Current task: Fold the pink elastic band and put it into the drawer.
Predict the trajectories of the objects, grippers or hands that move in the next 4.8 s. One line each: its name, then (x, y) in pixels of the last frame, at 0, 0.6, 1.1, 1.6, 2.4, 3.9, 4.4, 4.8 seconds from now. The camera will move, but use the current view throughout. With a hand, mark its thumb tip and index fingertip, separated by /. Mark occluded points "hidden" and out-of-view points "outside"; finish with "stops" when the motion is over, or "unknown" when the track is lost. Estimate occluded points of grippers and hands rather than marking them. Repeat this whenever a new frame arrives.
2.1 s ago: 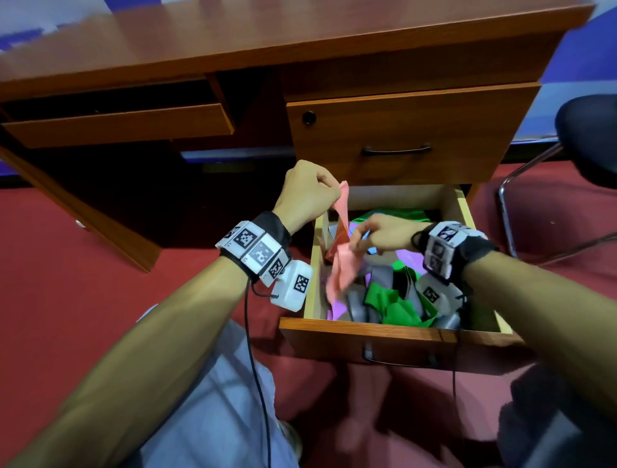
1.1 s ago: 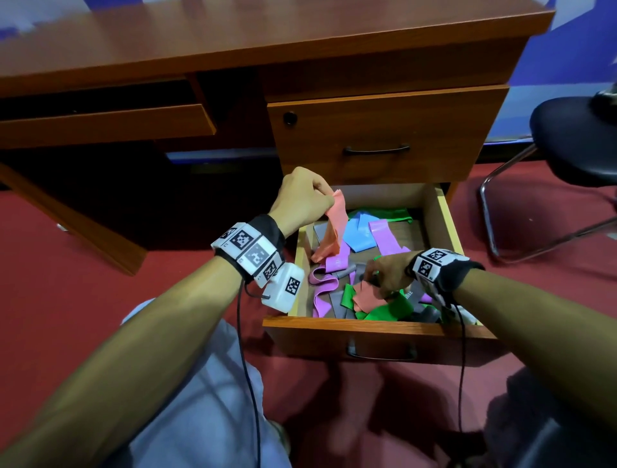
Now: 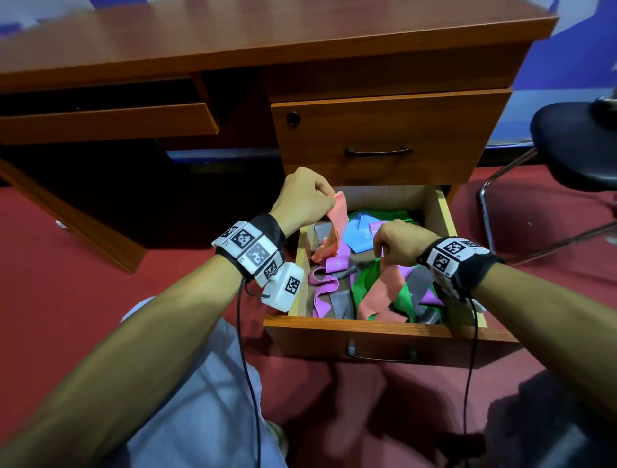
pink elastic band: (334, 232) (369, 237) (371, 246) stops
left hand: (328, 200)/(336, 202) (343, 212)/(345, 210) (355, 220)/(353, 217) (359, 211)/(355, 212) (357, 213)/(352, 216) (350, 216)/(355, 215) stops
right hand: (389, 258)/(379, 257) (374, 210)/(378, 205) (367, 219)/(370, 209) (367, 212)/(364, 202) (364, 216)/(361, 211) (365, 217)/(370, 215) stops

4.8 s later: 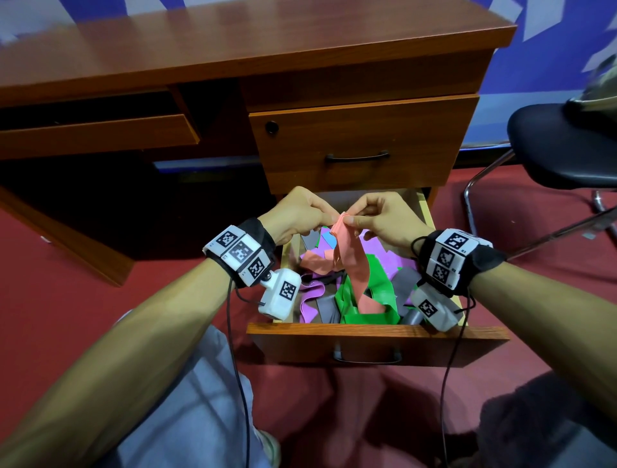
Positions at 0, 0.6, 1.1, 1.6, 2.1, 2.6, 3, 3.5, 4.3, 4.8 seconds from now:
pink elastic band: (351, 253) (351, 251) (343, 213) (347, 196) (362, 183) (371, 183) (401, 182) (399, 195) (368, 237) (351, 243)
left hand: (329, 221)/(335, 220) (330, 225)/(339, 223) (342, 200)/(341, 178) (374, 215)/(366, 202) (378, 236)/(374, 231) (381, 254)/(374, 251) (361, 256)/(360, 254) (341, 254)/(342, 241) (333, 236)/(342, 234) (328, 237)/(337, 237)
right hand: (347, 221)/(350, 221) (345, 219)/(349, 208) (347, 169)/(347, 164) (357, 126)/(355, 121) (395, 107)/(393, 101) (415, 100)/(414, 93) (452, 96)/(454, 92) (447, 110)/(446, 107) (375, 201)/(376, 198) (356, 215)/(355, 215)

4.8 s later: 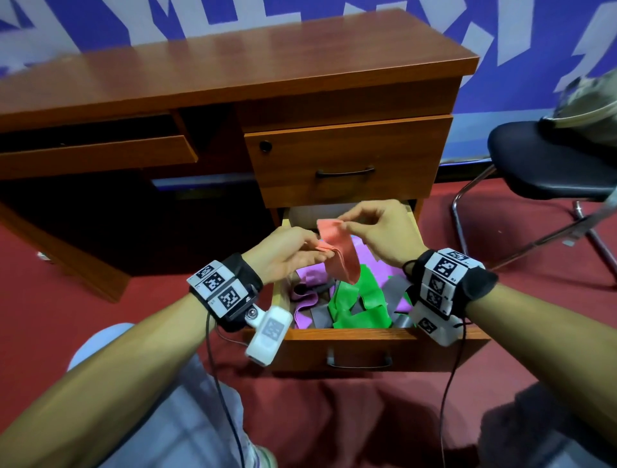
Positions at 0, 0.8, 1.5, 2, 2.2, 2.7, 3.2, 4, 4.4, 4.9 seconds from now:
pink elastic band: (340, 251) (338, 257) (328, 248) (337, 250) (327, 240) (334, 238) (355, 227) (361, 229) (359, 222) (368, 219)
pile of green, grey, blue and purple bands: (357, 294) (357, 294) (357, 294) (357, 294) (357, 294) (357, 294) (357, 294) (367, 289) (358, 290) (369, 287)
left hand: (318, 246)/(327, 246) (315, 249)/(325, 244) (310, 252)/(324, 242) (316, 239)/(326, 236) (341, 251)/(343, 227) (351, 246)/(353, 252) (343, 309)/(318, 296) (351, 322)/(329, 268) (330, 303)/(323, 267) (341, 251)/(340, 240)
right hand: (344, 225)/(343, 225) (338, 242)/(333, 244) (332, 260)/(334, 246) (339, 227)/(341, 229) (338, 219)/(337, 217) (352, 204)/(350, 195) (358, 218)/(356, 211) (363, 204)/(361, 202) (362, 207)/(357, 205) (372, 197)/(366, 195)

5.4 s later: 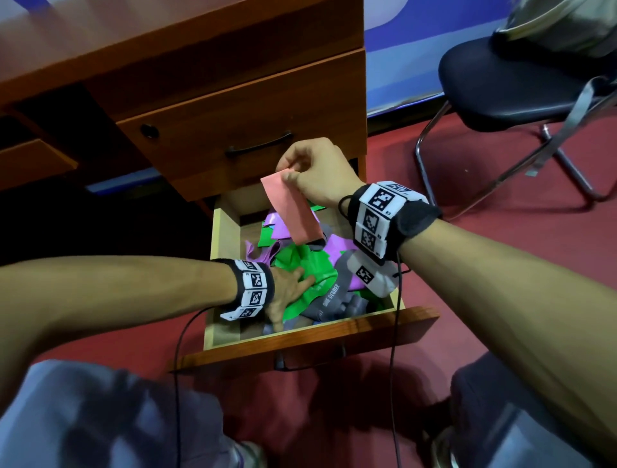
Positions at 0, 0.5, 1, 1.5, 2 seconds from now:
pink elastic band: (292, 206) (289, 198) (308, 182) stops
pile of green, grey, blue and purple bands: (313, 275) (333, 266) (323, 257) (309, 244) (315, 226)
left hand: (282, 333)/(315, 273) (316, 229)/(310, 234) (298, 239)/(294, 252) (339, 319)/(343, 261) (328, 244)/(330, 232)
right hand: (289, 171)/(281, 173) (290, 167)/(283, 169) (308, 146)/(299, 144) stops

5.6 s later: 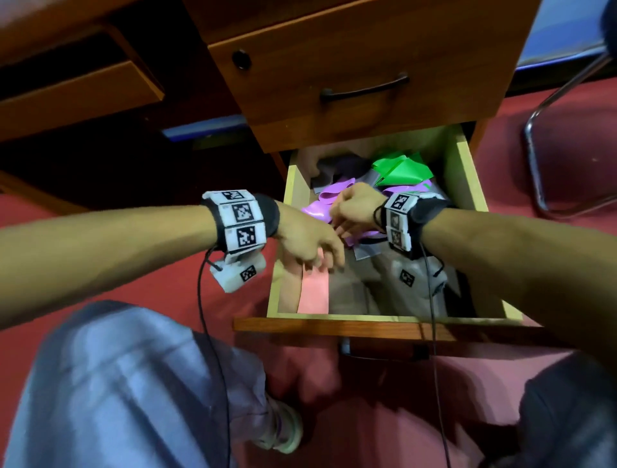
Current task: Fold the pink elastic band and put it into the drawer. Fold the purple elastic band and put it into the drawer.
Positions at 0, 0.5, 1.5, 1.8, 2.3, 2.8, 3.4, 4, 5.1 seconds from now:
purple elastic band: (320, 208) (314, 210) (337, 205) (337, 198) (308, 185) (313, 204) (334, 196) (346, 188) (360, 228)
left hand: (306, 250)/(324, 256) (291, 206)/(301, 204) (314, 179)/(346, 157) (315, 167)/(341, 148) (291, 138)/(295, 144) (288, 156)/(293, 154) (315, 160)/(318, 157) (335, 137)/(343, 140) (338, 170)/(341, 172)
right hand: (337, 217)/(333, 222) (330, 236)/(314, 228) (351, 171)/(341, 171) (345, 159)/(340, 159) (366, 260)/(359, 261) (346, 227)/(344, 225) (410, 97)/(424, 83) (430, 46)/(439, 23) (350, 180)/(354, 153)

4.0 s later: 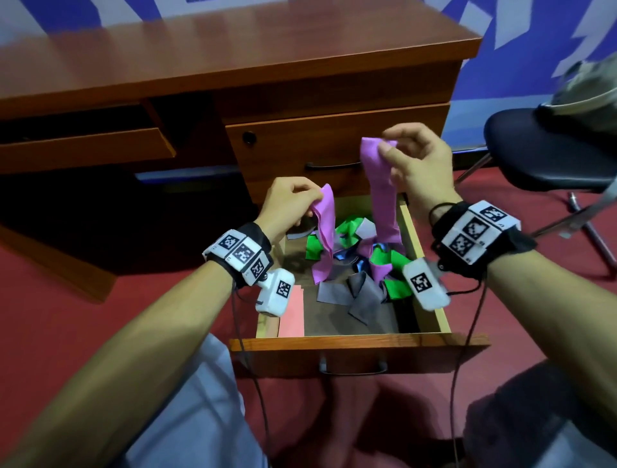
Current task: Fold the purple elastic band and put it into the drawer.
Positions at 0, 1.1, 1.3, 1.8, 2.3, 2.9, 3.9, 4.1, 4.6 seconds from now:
purple elastic band: (325, 234) (335, 264) (333, 265) (334, 269) (335, 274) (324, 267) stops
second purple elastic band: hidden hidden hidden hidden hidden (362, 249) (356, 241) (358, 258) (363, 219)
left hand: (317, 196)/(323, 199) (320, 220)/(322, 222) (321, 221)/(322, 223) (324, 226)/(323, 229) (327, 233)/(326, 230) (316, 225)/(317, 231) stops
right hand: (382, 149)/(387, 138) (329, 228)/(331, 208) (328, 228)/(330, 210) (325, 233)/(329, 218) (324, 233)/(331, 223) (381, 285)/(385, 286) (370, 253)/(371, 237) (375, 281)/(374, 269) (368, 263)/(367, 257)

